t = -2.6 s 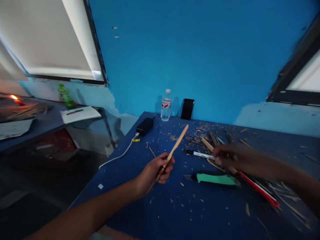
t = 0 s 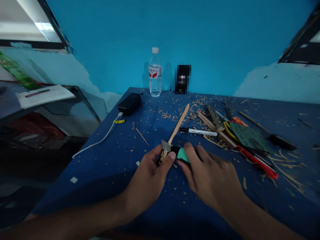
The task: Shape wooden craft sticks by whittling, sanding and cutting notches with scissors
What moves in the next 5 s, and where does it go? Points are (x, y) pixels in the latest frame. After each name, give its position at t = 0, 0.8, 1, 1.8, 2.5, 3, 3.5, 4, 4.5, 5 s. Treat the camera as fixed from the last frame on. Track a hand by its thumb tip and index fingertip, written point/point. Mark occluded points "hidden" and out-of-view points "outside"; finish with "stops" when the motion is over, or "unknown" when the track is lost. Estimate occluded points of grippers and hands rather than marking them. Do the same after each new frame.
carved wooden stick with black markings: (174, 133) (193, 133) (195, 129) (194, 134) (195, 138) (190, 134) (196, 138) (198, 137) (198, 138) (191, 139)
green and black utility knife: (183, 155) (234, 148) (222, 145) (203, 163) (201, 167) (201, 159) (204, 164) (201, 168) (201, 168) (197, 164)
left hand: (179, 153)/(175, 158) (187, 157)/(187, 161) (189, 155)/(187, 160) (197, 166)/(192, 167) (196, 162)/(196, 169) (195, 159)/(188, 165) (190, 163)/(185, 168) (203, 164)/(188, 170) (196, 164)/(188, 171) (193, 161)/(183, 167)
right hand: (181, 159)/(185, 148) (241, 127)/(219, 137) (226, 132)/(209, 138) (200, 172)/(195, 156) (197, 174)/(194, 162) (197, 165)/(196, 157) (199, 170)/(197, 162) (198, 175)/(198, 173) (198, 174)/(200, 174) (194, 168)/(197, 165)

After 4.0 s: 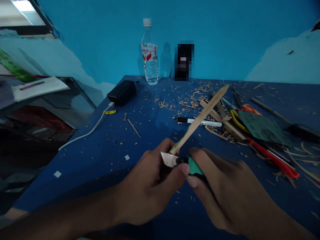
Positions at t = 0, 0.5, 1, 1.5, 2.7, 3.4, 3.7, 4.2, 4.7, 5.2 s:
carved wooden stick with black markings: (193, 128) (193, 129) (185, 131) (183, 128) (212, 143) (207, 130) (206, 127) (210, 126) (212, 132) (211, 133)
green and black utility knife: (195, 167) (195, 167) (191, 161) (188, 153) (274, 132) (268, 137) (266, 139) (275, 138) (291, 133) (288, 134)
left hand: (196, 164)/(178, 169) (188, 162)/(178, 170) (185, 157)/(173, 165) (183, 148)/(171, 163) (177, 166)/(197, 158) (168, 135)/(169, 135) (162, 129)/(164, 126) (161, 128)/(162, 131) (158, 129)/(159, 154) (156, 128)/(158, 153)
right hand: (191, 176)/(192, 172) (191, 174)/(194, 173) (187, 166)/(192, 162) (185, 159)/(190, 153) (254, 117)/(263, 120) (259, 123)/(267, 124) (257, 122)/(263, 125) (258, 118)/(272, 127) (269, 111)/(279, 117) (263, 116)/(278, 122)

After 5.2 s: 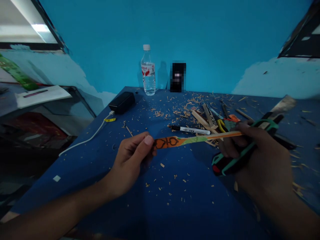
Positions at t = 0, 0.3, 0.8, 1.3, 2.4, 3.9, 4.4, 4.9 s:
carved wooden stick with black markings: (195, 139) (195, 140) (195, 137) (192, 135) (189, 160) (179, 130) hidden hidden
green and black utility knife: (251, 140) (249, 141) (247, 142) (242, 143) (232, 143) (273, 93) (252, 117) (213, 161)
left hand: (151, 135)/(152, 156) (152, 136)/(151, 156) (159, 140)/(156, 138) (157, 136)/(156, 127) (186, 170)/(182, 160) (209, 121)/(204, 125) unknown
right hand: (233, 126)/(245, 130) (235, 127)/(244, 131) (238, 130)/(242, 131) (227, 129)/(234, 130) (212, 138)/(213, 139) (254, 96)/(260, 98) unknown

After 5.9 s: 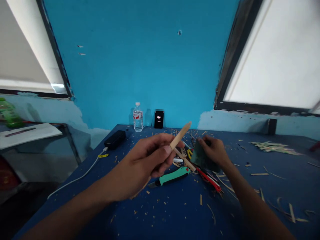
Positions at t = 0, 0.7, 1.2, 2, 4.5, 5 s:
carved wooden stick with black markings: (170, 148) (180, 149) (186, 153) (202, 152) (191, 150) (186, 146)
sandpaper sheet, dark brown with green back: (202, 155) (201, 147) (218, 145) (240, 144) hidden hidden
left hand: (176, 143)/(182, 149) (187, 154)/(193, 142) (191, 159)/(193, 139) (189, 170)/(189, 147) (189, 172)/(185, 157) (185, 168)/(182, 151)
right hand: (198, 138)/(203, 143) (228, 108)/(202, 118) (283, 105)/(227, 119) (300, 100)/(249, 101) unknown

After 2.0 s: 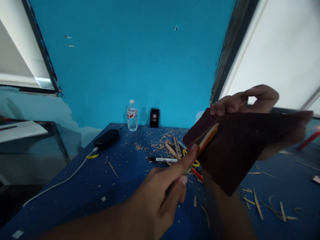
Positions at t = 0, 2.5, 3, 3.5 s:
carved wooden stick with black markings: (196, 155) (185, 151) (181, 147) (178, 140)
sandpaper sheet, dark brown with green back: (238, 147) hidden hidden (175, 141)
left hand: (182, 175)/(183, 148) (183, 175)/(179, 159) (178, 170)/(176, 152) (174, 164)/(172, 152)

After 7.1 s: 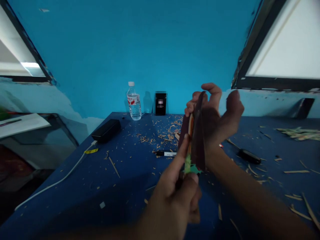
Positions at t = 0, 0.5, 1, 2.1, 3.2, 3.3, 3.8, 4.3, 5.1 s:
carved wooden stick with black markings: (189, 157) (207, 164) (190, 156) (218, 178) (173, 205) (173, 206) (172, 205) (172, 204) (179, 186)
sandpaper sheet, dark brown with green back: (195, 135) (194, 134) (192, 134) hidden (204, 159) stops
left hand: (196, 170)/(181, 145) (216, 184)/(196, 150) (202, 171)/(184, 147) (221, 207)/(215, 160) (163, 209)/(167, 198) (162, 208)/(166, 198) (158, 210)/(166, 200) (158, 201)/(160, 199) (158, 193)/(159, 183)

